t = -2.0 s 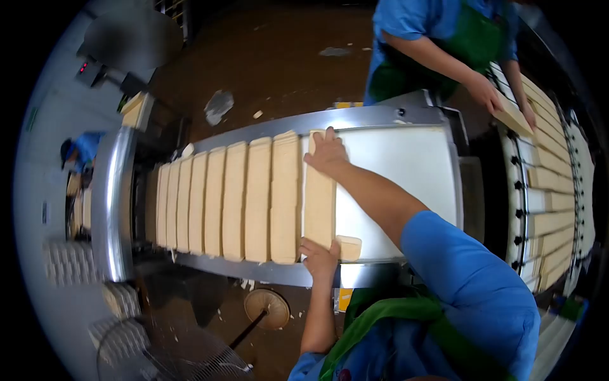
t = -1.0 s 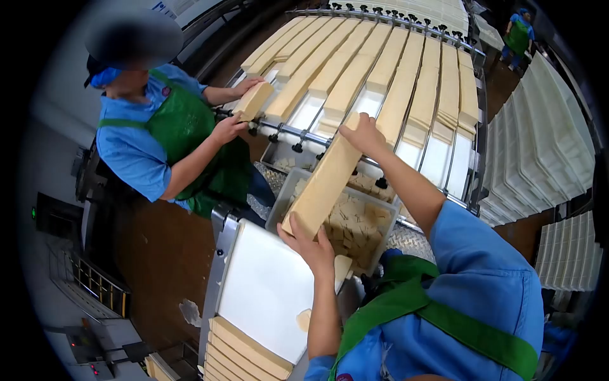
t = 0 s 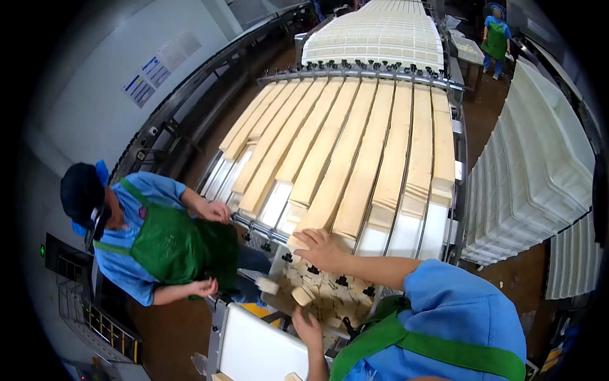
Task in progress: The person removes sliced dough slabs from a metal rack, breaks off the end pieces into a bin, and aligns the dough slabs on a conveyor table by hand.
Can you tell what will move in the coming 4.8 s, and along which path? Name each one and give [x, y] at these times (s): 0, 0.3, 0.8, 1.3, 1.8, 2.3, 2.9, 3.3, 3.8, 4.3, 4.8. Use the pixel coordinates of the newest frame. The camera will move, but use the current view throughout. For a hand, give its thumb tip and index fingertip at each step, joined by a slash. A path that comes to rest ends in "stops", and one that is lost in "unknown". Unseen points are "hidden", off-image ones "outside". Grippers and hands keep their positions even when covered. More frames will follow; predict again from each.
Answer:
long sliced dough slab: outside outside outside outside outside outside outside outside outside [259, 347] [396, 300]
left hand: [312, 315]/[299, 307] [333, 341]/[333, 338] [331, 339]/[329, 336] [334, 337]/[332, 336] [334, 337]/[332, 336] [335, 336]/[332, 335] outside outside outside [282, 377]/[262, 379] [376, 340]/[387, 334]
right hand: [306, 257]/[296, 252] [303, 258]/[297, 253] [304, 253]/[296, 245] [306, 247]/[301, 244] [308, 244]/[300, 241] [311, 233]/[303, 230] [290, 291]/[282, 288] [258, 363]/[250, 359] outside/[214, 375] [243, 335]/[247, 310] [424, 231]/[438, 221]

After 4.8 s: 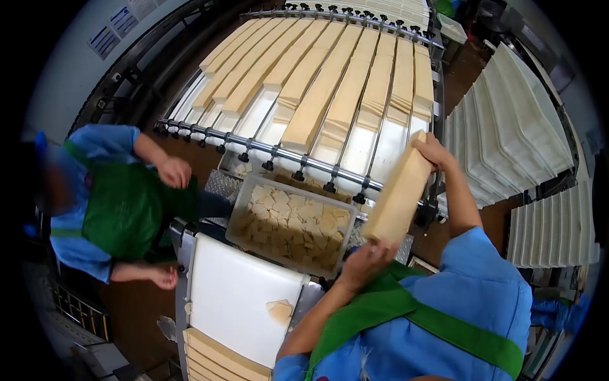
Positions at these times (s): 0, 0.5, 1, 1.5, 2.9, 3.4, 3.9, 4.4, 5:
long sliced dough slab: [400, 192] [421, 152] [422, 130] [414, 125] stops
long sliced dough slab: [221, 363] [221, 363] [221, 363] [221, 363] [221, 363] [221, 363] [221, 363] [233, 337] [237, 327]
left hand: [375, 251]/[389, 238] [418, 226]/[427, 216] [421, 194]/[424, 186] [340, 210]/[330, 198] [324, 270]/[320, 266] [324, 270]/[319, 267] [320, 275]/[315, 269] [273, 360]/[265, 378] [269, 353]/[255, 368]
right hand: [412, 141]/[422, 140] [416, 117]/[421, 118] [419, 107]/[427, 98] [369, 119]/[371, 103] [288, 177]/[289, 181] [291, 177]/[291, 182] [288, 175]/[286, 179] [272, 209]/[267, 206] [198, 337]/[186, 324]

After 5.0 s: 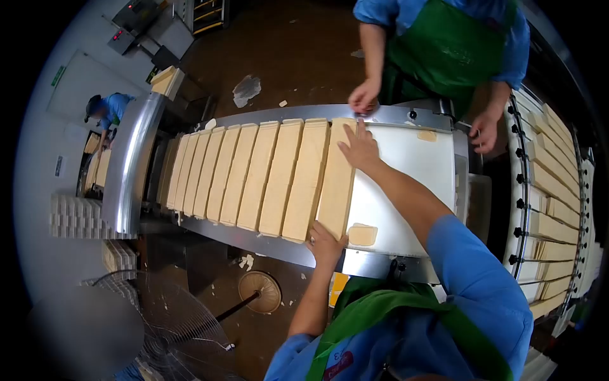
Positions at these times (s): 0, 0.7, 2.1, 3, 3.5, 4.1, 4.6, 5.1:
long sliced dough slab: [336, 181] [447, 195] [535, 299] [537, 296] [539, 291] [544, 293] stops
long sliced dough slab: [280, 178] [280, 178] [280, 178] [280, 178] [280, 178] [322, 178] [330, 177] [367, 184]
small dough end piece: hidden hidden hidden [512, 304] [513, 251] hidden hidden hidden
left hand: [345, 237]/[313, 222] [405, 227]/[394, 203] [503, 299]/[512, 305] [512, 301]/[516, 303] [499, 270]/[508, 251] [327, 231]/[297, 230] [337, 233]/[308, 221] [350, 237]/[327, 212]
right hand: [340, 144]/[350, 125] [459, 171]/[480, 171] [544, 288]/[545, 290] [546, 283]/[550, 289] [548, 257]/[554, 260] [464, 201]/[465, 191] [344, 147]/[354, 126] [374, 147]/[394, 134]

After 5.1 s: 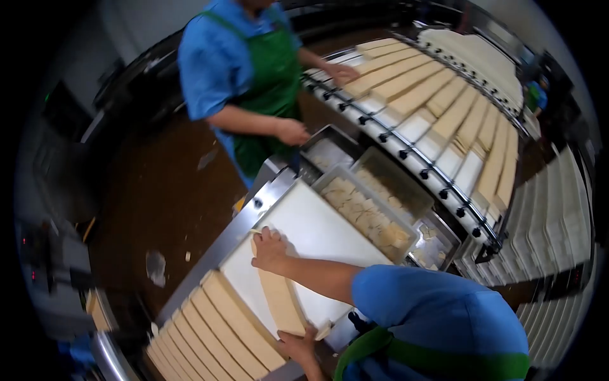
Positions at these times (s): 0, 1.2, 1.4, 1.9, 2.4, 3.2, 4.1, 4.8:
long sliced dough slab: [280, 288] [464, 180] [467, 176] [480, 153] stops
long sliced dough slab: [231, 331] [231, 331] [231, 331] [231, 331] [231, 331] [246, 313] [323, 243] [410, 128]
small dough end piece: hidden [464, 199] [466, 193] [456, 185] [399, 242] hidden hidden hidden
left hand: [310, 330]/[277, 332] [468, 204]/[465, 185] [470, 198]/[467, 180] [456, 193]/[455, 173] [369, 270]/[360, 263] [288, 343]/[263, 355] [333, 293]/[303, 286] [400, 148]/[387, 125]
right hand: [255, 263]/[258, 236] [474, 145]/[477, 149] [478, 145]/[479, 146] [460, 180]/[460, 161] [431, 188]/[428, 181] [241, 295]/[229, 275] [315, 215]/[330, 189] [421, 111]/[424, 116]

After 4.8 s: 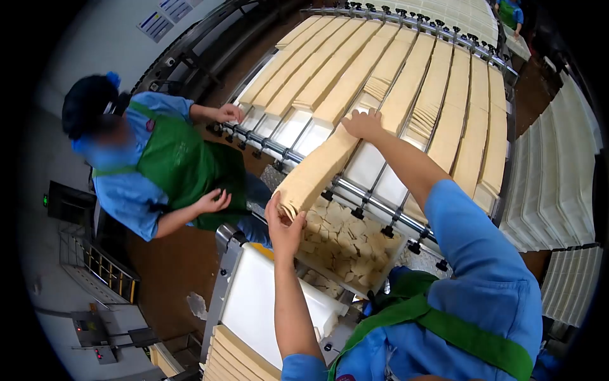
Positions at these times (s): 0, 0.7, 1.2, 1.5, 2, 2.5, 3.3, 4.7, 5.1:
long sliced dough slab: [318, 170] [338, 141] [345, 129] [342, 130] [351, 119] [357, 122] stops
long sliced dough slab: [246, 364] [246, 364] [246, 364] [246, 364] [246, 364] [246, 364] [260, 337] [384, 192] [392, 175]
small dough end piece: [288, 211] [306, 189] [320, 172] [304, 201] hidden hidden hidden hidden hidden
small dough end piece: hidden hidden hidden hidden hidden hidden hidden [358, 248] [377, 223]
left hand: [301, 213]/[276, 193] [319, 190]/[301, 173] [330, 174]/[316, 156] [303, 211]/[289, 202] [348, 278]/[343, 269] [286, 368]/[278, 375] [280, 364]/[268, 373] [377, 253]/[353, 228] [393, 223]/[371, 201]
right hand: [342, 121]/[355, 119] [358, 102]/[367, 98] [333, 127]/[335, 114] [314, 175]/[311, 173] [317, 166]/[318, 161] [304, 228]/[298, 225] [222, 345]/[211, 330] [406, 134]/[416, 131] [415, 121]/[420, 117]

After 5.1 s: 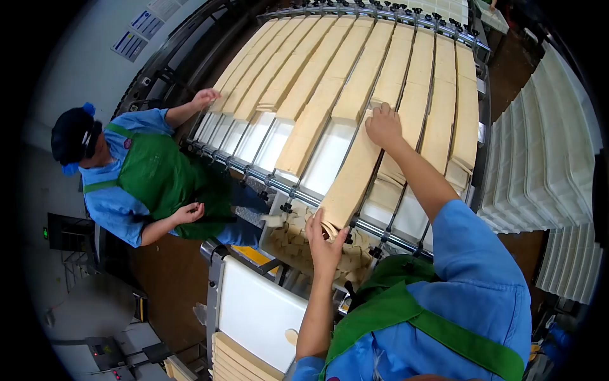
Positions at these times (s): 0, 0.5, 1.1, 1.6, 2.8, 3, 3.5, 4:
long sliced dough slab: [353, 176] [356, 171] [366, 151] [362, 150] hidden hidden hidden hidden
long sliced dough slab: [243, 363] [243, 363] hidden hidden [253, 342] [252, 344] [260, 341] [267, 302]
small dough end piece: [329, 231] [331, 225] [338, 205] [315, 259] hidden hidden hidden hidden
left hand: [346, 230]/[321, 210] [348, 225]/[323, 205] [345, 211]/[332, 191] [315, 270]/[298, 260] [273, 366]/[267, 377] [272, 368]/[264, 378] [272, 366]/[264, 376] [277, 345]/[259, 347]
right hand: [369, 118]/[376, 112] [369, 120]/[380, 112] [337, 174]/[334, 158] [334, 207]/[328, 205] [253, 351]/[252, 349] [243, 352]/[233, 345] [222, 346]/[215, 332] [234, 301]/[233, 278]

